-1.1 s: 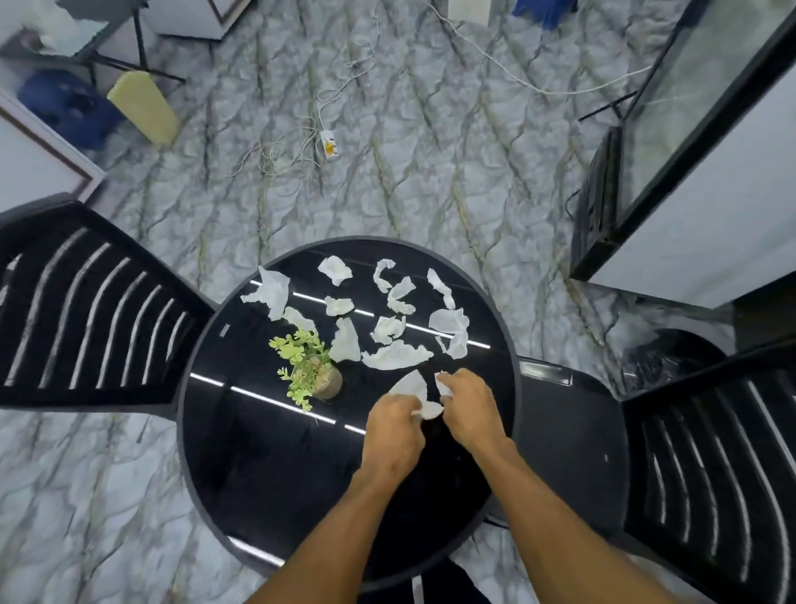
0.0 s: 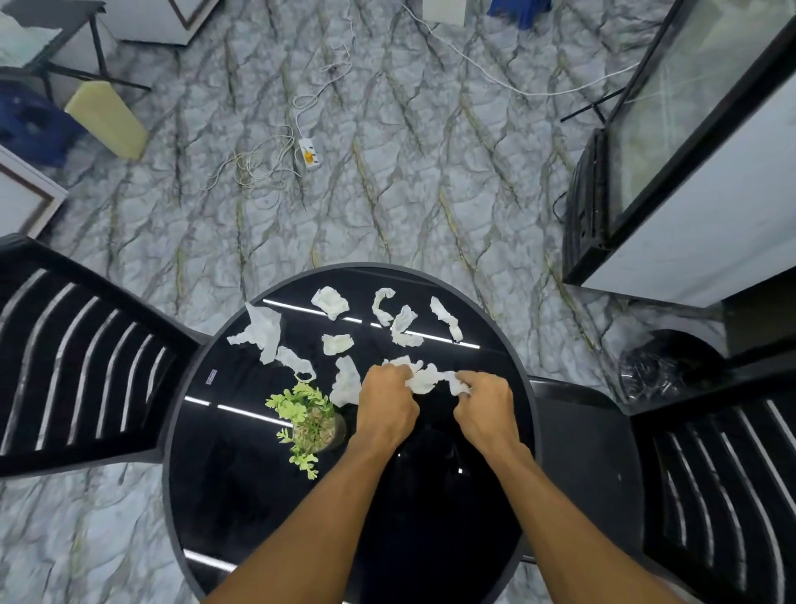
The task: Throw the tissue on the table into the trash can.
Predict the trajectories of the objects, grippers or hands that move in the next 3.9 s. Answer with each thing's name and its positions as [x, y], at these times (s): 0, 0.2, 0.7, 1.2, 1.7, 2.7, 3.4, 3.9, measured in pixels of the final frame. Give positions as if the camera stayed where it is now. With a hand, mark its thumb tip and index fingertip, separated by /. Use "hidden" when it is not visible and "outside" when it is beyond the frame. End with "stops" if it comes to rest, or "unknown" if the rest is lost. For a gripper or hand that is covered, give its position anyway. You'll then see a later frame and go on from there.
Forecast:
crumpled white tissue bunch: [418, 376] [419, 339] [405, 320] [395, 303] [336, 299] [292, 344] [297, 342] [418, 291]
crumpled white tissue bunch: [456, 384] [462, 343] [433, 330] [410, 327] [353, 330] [340, 366] [344, 348] [464, 318]
left hand: [389, 400]/[400, 403] [394, 357]/[403, 331] [381, 339]/[398, 330] [370, 313]/[382, 312] [324, 310]/[325, 305] [270, 361]/[278, 359] [295, 357]/[294, 345] [414, 305]/[418, 294]
right hand: [475, 398]/[450, 382] [470, 356]/[463, 334] [449, 342]/[434, 332] [413, 336]/[406, 314] [338, 337]/[348, 325] [339, 386]/[342, 363] [355, 346]/[347, 340] [471, 319]/[470, 297]

